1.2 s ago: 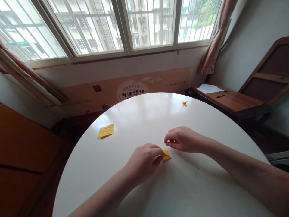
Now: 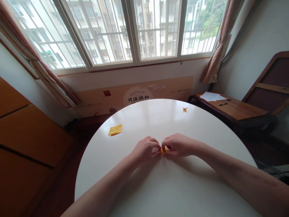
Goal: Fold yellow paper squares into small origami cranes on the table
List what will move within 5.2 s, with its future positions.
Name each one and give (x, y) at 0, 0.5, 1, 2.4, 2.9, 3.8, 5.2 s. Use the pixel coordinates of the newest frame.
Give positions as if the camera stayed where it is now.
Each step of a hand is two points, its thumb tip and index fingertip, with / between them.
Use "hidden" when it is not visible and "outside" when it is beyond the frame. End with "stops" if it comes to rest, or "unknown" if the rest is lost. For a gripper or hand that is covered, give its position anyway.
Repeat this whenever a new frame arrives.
left hand: (160, 153)/(162, 152) (161, 152)/(164, 153) (161, 151)/(164, 152) (162, 164)/(167, 160) (165, 166)/(169, 156) (166, 168)/(167, 158) (165, 167)/(167, 158)
right hand: (168, 153)/(167, 153) (167, 152)/(167, 153) (167, 151)/(165, 153) (169, 150)/(167, 152) (168, 147)/(168, 146) (167, 146)/(168, 147) (166, 145)/(168, 145)

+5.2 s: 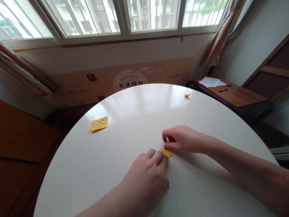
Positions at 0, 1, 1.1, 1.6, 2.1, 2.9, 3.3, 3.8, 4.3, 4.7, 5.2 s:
small folded yellow origami paper: (166, 153) (167, 153) (167, 153) (168, 155) (166, 161) (165, 153) (160, 146) (160, 146) (160, 147) (162, 149) (160, 150)
left hand: (166, 180)/(169, 164) (166, 182)/(170, 165) (167, 181)/(170, 162) (167, 177)/(169, 174) (154, 150)/(153, 152) (155, 147)/(155, 148) (158, 146)/(158, 150) (159, 142)/(158, 150) (161, 142)/(158, 150) (164, 145)/(160, 152) (162, 145)/(158, 152)
right hand: (167, 146)/(168, 145) (173, 154)/(168, 145) (173, 149)/(166, 145) (173, 148)/(166, 149) (170, 159)/(163, 154) (166, 156)/(167, 154) (158, 152)/(159, 151) (158, 148)/(160, 151) (158, 147)/(162, 152) (161, 149)/(164, 155) (158, 147)/(161, 156)

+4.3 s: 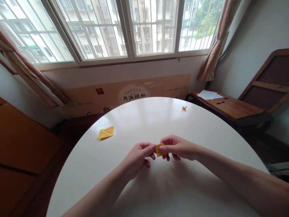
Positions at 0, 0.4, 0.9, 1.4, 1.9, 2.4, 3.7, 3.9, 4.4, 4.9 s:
small folded yellow origami paper: (160, 149) (161, 152) (160, 152) (162, 151) (159, 148) (156, 154) stops
left hand: (160, 145)/(158, 153) (162, 147)/(160, 155) (161, 147)/(158, 154) (159, 147)/(158, 155) (157, 147)/(157, 150) (155, 152)/(153, 155) (155, 153)/(152, 155) (154, 152)/(152, 154) (156, 151)/(153, 154) (158, 148)/(152, 154)
right hand: (158, 149)/(162, 154) (160, 152)/(163, 156) (158, 149)/(160, 158) (158, 145)/(160, 151) (157, 142)/(160, 148) (156, 152)/(157, 153) (158, 153)/(159, 154) (158, 150)/(159, 152) (158, 153)/(160, 154) (156, 150)/(158, 152)

